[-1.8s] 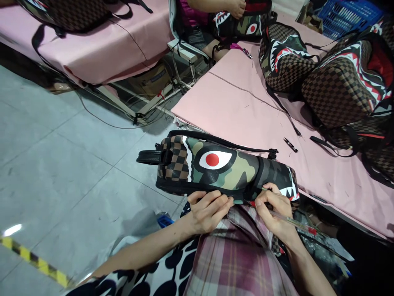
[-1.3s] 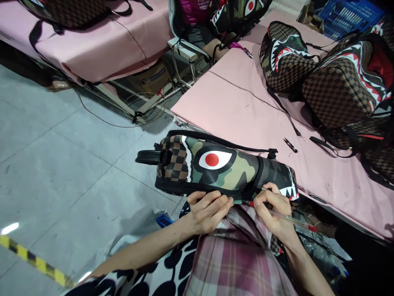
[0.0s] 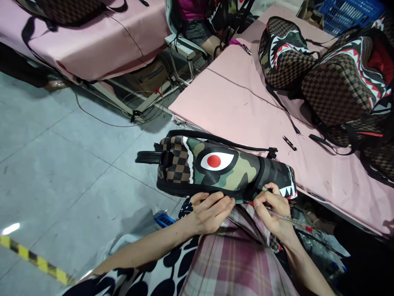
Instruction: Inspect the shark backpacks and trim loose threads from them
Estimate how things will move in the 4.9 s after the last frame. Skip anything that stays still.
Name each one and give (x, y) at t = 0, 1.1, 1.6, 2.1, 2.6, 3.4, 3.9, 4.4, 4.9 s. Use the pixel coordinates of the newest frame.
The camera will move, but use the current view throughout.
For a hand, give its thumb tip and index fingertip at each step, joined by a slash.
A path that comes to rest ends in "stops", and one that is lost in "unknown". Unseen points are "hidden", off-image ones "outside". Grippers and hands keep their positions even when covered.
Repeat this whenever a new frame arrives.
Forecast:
red pen: (287, 219) (282, 213) (279, 212) (281, 212) (280, 210) (291, 213) (283, 217) (281, 213) (284, 209)
right hand: (257, 201)/(262, 210) (254, 198)/(258, 208) (254, 196)/(257, 206) (256, 195)/(258, 206) (255, 195)/(258, 206) (263, 194)/(264, 205) (258, 199)/(260, 210) (257, 197)/(259, 209) (257, 195)/(260, 207)

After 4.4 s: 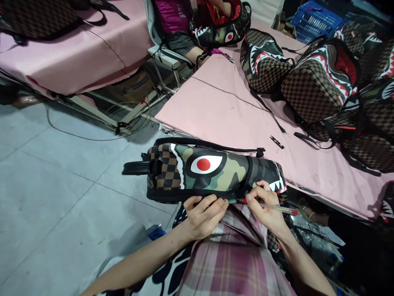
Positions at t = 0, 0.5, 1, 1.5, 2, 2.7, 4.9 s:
camo and checkered shark backpack: (214, 173) (215, 173) (216, 174) (216, 173) (216, 174) (217, 173) (232, 133)
red pen: (272, 207) (274, 203) (273, 202) (271, 201) (272, 201) (274, 204) (245, 101)
left hand: (226, 202)/(230, 204) (225, 203)/(230, 205) (226, 203)/(231, 205) (225, 202)/(229, 205) (225, 203)/(230, 205) (225, 204)/(230, 205) (228, 143)/(233, 144)
right hand: (249, 195)/(252, 206) (249, 193)/(253, 204) (249, 192)/(252, 202) (248, 192)/(252, 203) (247, 191)/(251, 203) (248, 193)/(252, 204) (278, 146)/(279, 145)

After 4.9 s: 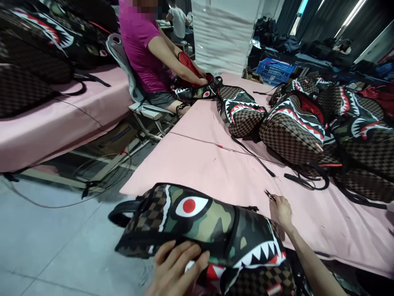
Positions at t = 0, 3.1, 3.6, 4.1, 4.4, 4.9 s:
camo and checkered shark backpack: (206, 234) hidden hidden (197, 195) (196, 243) outside
black pen: hidden hidden (227, 117) (224, 130) (249, 187) outside
black thread snips: (271, 197) (234, 165) stops
right hand: (271, 200)/(271, 197) (252, 112)/(251, 116) (226, 120)/(228, 119) (229, 134)/(227, 133) (253, 187)/(255, 182) outside

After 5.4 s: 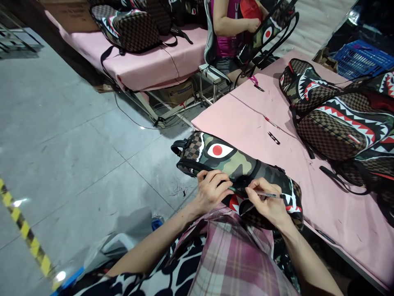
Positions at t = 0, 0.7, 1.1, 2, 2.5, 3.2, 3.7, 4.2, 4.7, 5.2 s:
black pen: (265, 194) (266, 198) (270, 197) (271, 193) (269, 192) (266, 198) (272, 199) (276, 201) (265, 202) (269, 201)
left hand: (234, 189)/(231, 185) (234, 191)/(233, 186) (233, 191)/(233, 188) (233, 193)/(233, 192) (232, 193)/(232, 193) (232, 194)/(232, 192) (232, 195)/(233, 193) (230, 198)/(233, 198) stops
right hand: (248, 188)/(250, 192) (252, 189)/(254, 198) (253, 190)/(255, 199) (252, 187)/(254, 197) (251, 187)/(253, 197) (250, 190)/(252, 200) (252, 191)/(254, 202) (257, 194)/(260, 204) (250, 197)/(251, 206) (251, 197)/(254, 206)

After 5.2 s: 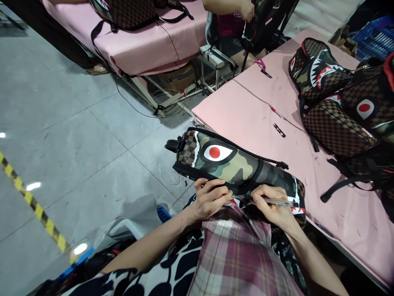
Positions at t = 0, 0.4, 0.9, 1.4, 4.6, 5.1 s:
camo and checkered shark backpack: (238, 173) (238, 173) (237, 173) (238, 173) (255, 205) (265, 191)
left hand: (229, 194)/(232, 196) (229, 194)/(232, 196) (229, 193)/(232, 196) (230, 193)/(233, 196) (221, 128)/(221, 127) unknown
right hand: (254, 195)/(256, 205) (253, 194)/(255, 204) (256, 193)/(258, 202) (255, 194)/(259, 204) (291, 222)/(292, 225) unknown

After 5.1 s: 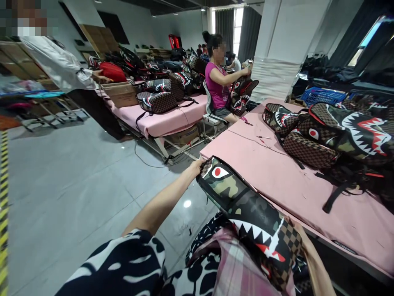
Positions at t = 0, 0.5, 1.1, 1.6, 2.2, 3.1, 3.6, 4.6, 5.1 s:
camo and checkered shark backpack: (262, 196) (267, 185) (330, 151) (306, 152) (304, 163) (310, 150) (310, 149) (310, 149) (319, 154)

